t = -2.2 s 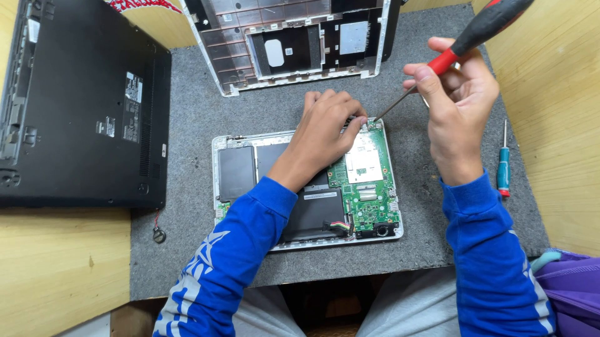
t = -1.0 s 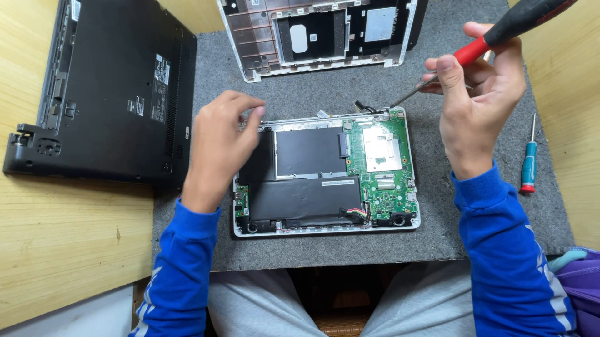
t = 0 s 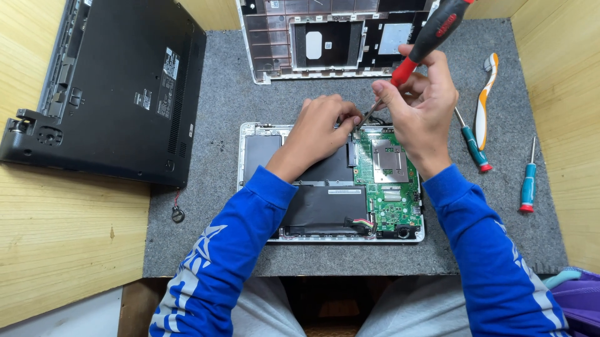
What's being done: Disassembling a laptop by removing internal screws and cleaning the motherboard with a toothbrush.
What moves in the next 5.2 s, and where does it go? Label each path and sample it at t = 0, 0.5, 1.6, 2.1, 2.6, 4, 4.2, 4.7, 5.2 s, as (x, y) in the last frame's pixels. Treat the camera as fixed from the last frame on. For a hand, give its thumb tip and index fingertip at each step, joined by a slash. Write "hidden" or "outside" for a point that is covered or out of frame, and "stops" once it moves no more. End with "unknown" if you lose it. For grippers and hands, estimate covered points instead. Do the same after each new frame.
red and black screwdriver: (412, 62) (408, 78) (421, 82) (402, 79) (403, 64) (409, 70) (401, 78) (393, 74) (400, 69)
left hand: (354, 119)/(359, 124) (355, 120)/(356, 123) (355, 118)/(358, 123) (375, 118)/(390, 84) (376, 114)/(383, 114) (378, 124)/(383, 120) (381, 124)/(370, 122) (384, 124)/(378, 118) (375, 119)/(377, 124)
right hand: (372, 80)/(402, 50) (373, 92)/(404, 60) (380, 95)/(424, 57) (369, 97)/(383, 68) (388, 85)/(424, 45) (387, 90)/(387, 54) (368, 103)/(375, 67) (367, 101)/(372, 82) (374, 98)/(373, 95)

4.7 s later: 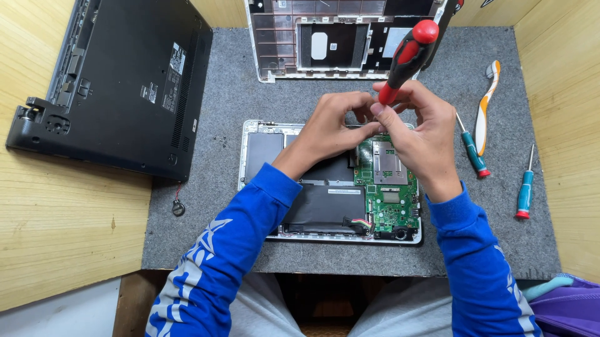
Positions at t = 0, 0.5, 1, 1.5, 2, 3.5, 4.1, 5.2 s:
red and black screwdriver: (397, 77) (404, 72) (465, 60) (465, 57) (438, 93) (442, 97) stops
orange and white toothbrush: (485, 106) (485, 106) (485, 106) (485, 106) (485, 106) (459, 88) (445, 80) (362, 125)
green laptop motherboard: (388, 178) (388, 178) (388, 178) (388, 178) (388, 178) (388, 178) (395, 168) (274, 71)
left hand: (385, 127)/(380, 120) (376, 122)/(379, 126) (371, 127)/(380, 118) (287, 87)/(286, 91) (199, 140)/(206, 146) (385, 171)/(358, 148) (392, 150)/(382, 115) (234, 53)/(284, 33)
right hand: (370, 103)/(375, 85) (376, 100)/(375, 97) (421, 79)/(417, 76) (446, 79)/(444, 93) (431, 110)/(438, 113) (456, 98)/(453, 104) (437, 107)/(436, 96) (360, 126)/(363, 120)

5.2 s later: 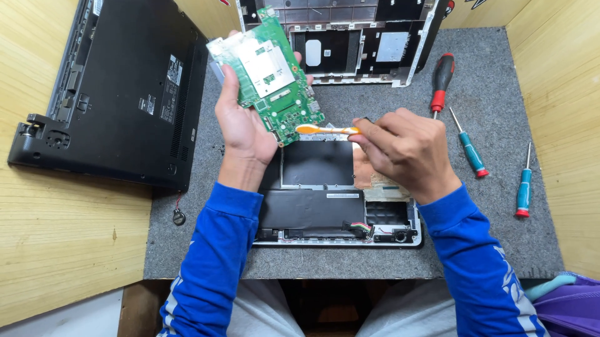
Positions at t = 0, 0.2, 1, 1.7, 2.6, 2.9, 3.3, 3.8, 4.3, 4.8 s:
orange and white toothbrush: (352, 131) (360, 116) (369, 111) (336, 134) (332, 155) (359, 118) (345, 140) (345, 132) (340, 143) (333, 147)
green laptop motherboard: (267, 80) (296, 93) (318, 122) (326, 136) (295, 108) (311, 116) (266, 92) (292, 105) (279, 102) (293, 107)
left hand: (226, 64)/(275, 43) (263, 64)/(299, 62) (311, 90)/(311, 85) (287, 90)/(349, 81) (243, 76)/(278, 43) (260, 77)/(314, 56) (201, 75)/(242, 34) (232, 78)/(278, 47) (216, 81)/(264, 47) (238, 76)/(289, 50)
right hand: (354, 131)/(356, 125) (366, 120)/(366, 115) (363, 121)/(357, 116) (342, 139)/(329, 115) (335, 158)/(360, 160) (365, 120)/(385, 129) (347, 140)/(370, 149) (348, 131)/(368, 142) (344, 142)/(368, 151) (334, 146)/(357, 155)

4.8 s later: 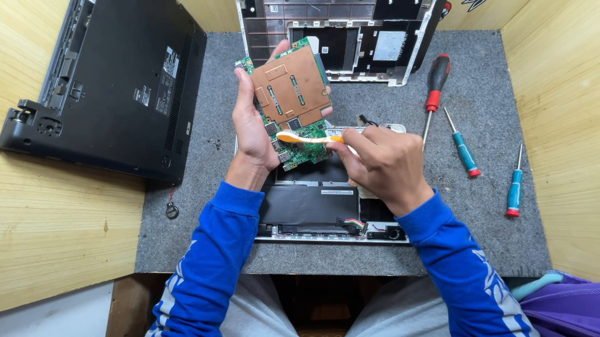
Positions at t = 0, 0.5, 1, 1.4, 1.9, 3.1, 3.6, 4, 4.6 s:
orange and white toothbrush: (330, 139) (362, 115) (372, 111) (335, 132) (347, 126) (354, 130) (332, 148) (356, 137) (374, 129)
green laptop motherboard: (291, 101) (304, 113) (302, 111) (281, 98) (260, 94) (256, 86) (293, 106) (273, 97) (305, 121)
left hand: (237, 68)/(288, 43) (254, 67)/(310, 56) (253, 66)/(308, 55) (221, 66)/(277, 37) (195, 75)/(238, 38) (190, 73)/(233, 34) (237, 73)/(293, 53) (217, 84)/(259, 61) (295, 79)/(317, 96)
right hand: (330, 141)/(354, 151) (364, 116)/(380, 126) (371, 113)/(391, 131) (337, 135)/(357, 147) (347, 129)/(369, 145) (356, 133)/(378, 146) (333, 153)/(360, 161) (358, 139)/(369, 143) (369, 131)/(368, 132)

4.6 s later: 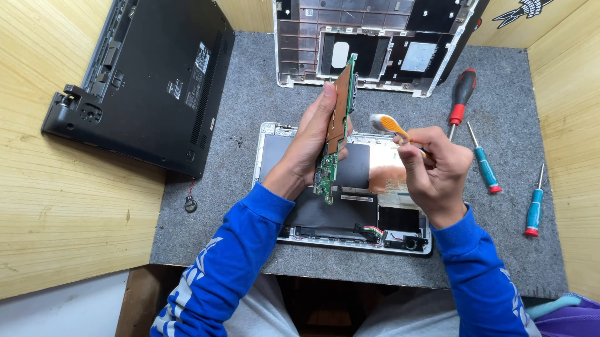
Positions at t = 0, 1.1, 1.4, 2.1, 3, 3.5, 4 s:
orange and white toothbrush: (407, 139) (391, 137) (387, 121) (375, 158) (360, 159) (373, 146) (379, 143)
green laptop motherboard: (338, 126) (350, 154) (357, 138) (308, 97) (310, 98) (309, 101) (334, 122)
left hand: (334, 85)/(351, 102) (331, 103)/(379, 94) (308, 90)/(368, 95) (239, 74)/(295, 37) (239, 75)/(300, 37) (243, 72)/(304, 42) (279, 74)/(348, 60)
right hand: (403, 141)/(399, 141) (379, 141)/(369, 128) (385, 134)/(375, 106) (367, 159)/(387, 170) (358, 161)/(381, 172) (373, 149)/(393, 165) (385, 147)/(391, 145)

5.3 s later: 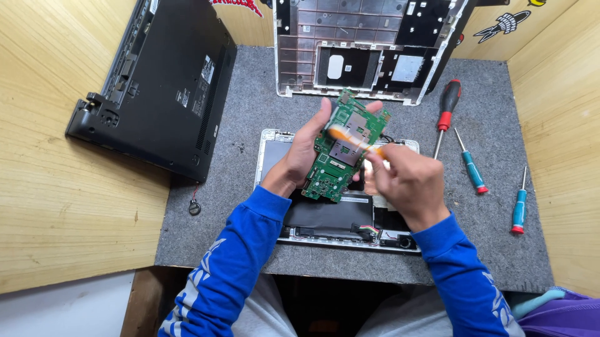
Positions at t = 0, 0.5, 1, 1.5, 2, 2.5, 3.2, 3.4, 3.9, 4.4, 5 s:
orange and white toothbrush: (369, 148) (435, 120) (513, 135) stops
green laptop motherboard: (344, 146) (347, 142) (350, 141) (351, 141) (350, 141) (366, 150) (373, 143) (374, 146) (374, 147) (384, 156) (393, 163)
left hand: (324, 99)/(380, 103) (332, 98)/(375, 97) (339, 98)/(365, 96) (341, 100)/(366, 97) (340, 99)/(363, 95) (353, 105)/(383, 105) (361, 99)/(357, 110) (357, 99)/(370, 115) (351, 101)/(376, 108) (362, 111)/(388, 113) (375, 127)/(389, 117)
right hand: (368, 154)/(379, 161) (435, 123)/(437, 134) (434, 151)/(461, 116) outside/(584, 266) outside (445, 120)/(439, 133) (406, 212)/(404, 194) (406, 197)/(406, 187) (404, 200)/(405, 196) (412, 191)/(411, 190) (401, 196)/(398, 195)

